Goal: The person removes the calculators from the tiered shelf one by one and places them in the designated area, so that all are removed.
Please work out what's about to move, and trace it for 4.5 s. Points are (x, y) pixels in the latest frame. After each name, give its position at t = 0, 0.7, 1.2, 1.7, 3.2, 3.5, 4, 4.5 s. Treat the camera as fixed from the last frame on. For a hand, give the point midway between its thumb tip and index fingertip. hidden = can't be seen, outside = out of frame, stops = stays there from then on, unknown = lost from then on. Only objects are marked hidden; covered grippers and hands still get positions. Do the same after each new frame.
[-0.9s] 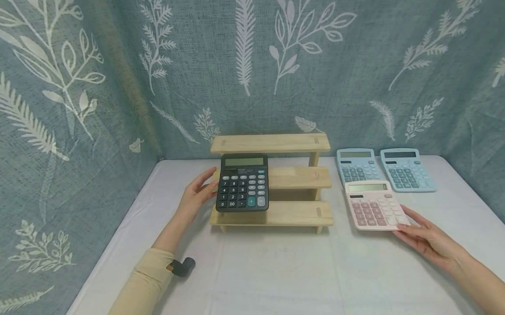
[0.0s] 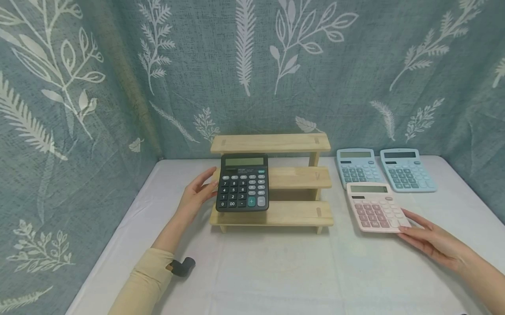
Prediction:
right hand: (386, 216) (386, 220) (386, 220) (385, 221) (363, 209) (347, 206) (313, 205) (283, 206)

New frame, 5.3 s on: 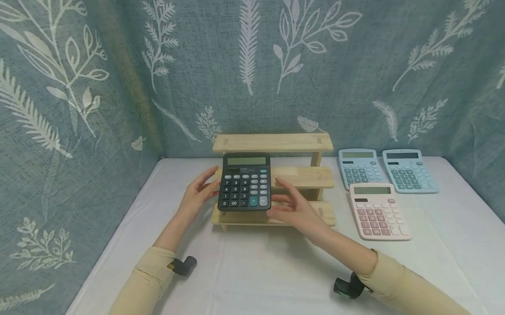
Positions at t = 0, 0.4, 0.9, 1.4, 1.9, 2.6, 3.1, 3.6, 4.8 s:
black calculator: (245, 181) (245, 182) (245, 182) (245, 182) (248, 184) (266, 186) (288, 187) (319, 186) (386, 190)
right hand: (261, 193) (257, 189) (255, 186) (255, 187) (258, 189) (278, 192) (299, 195) (330, 195) (398, 202)

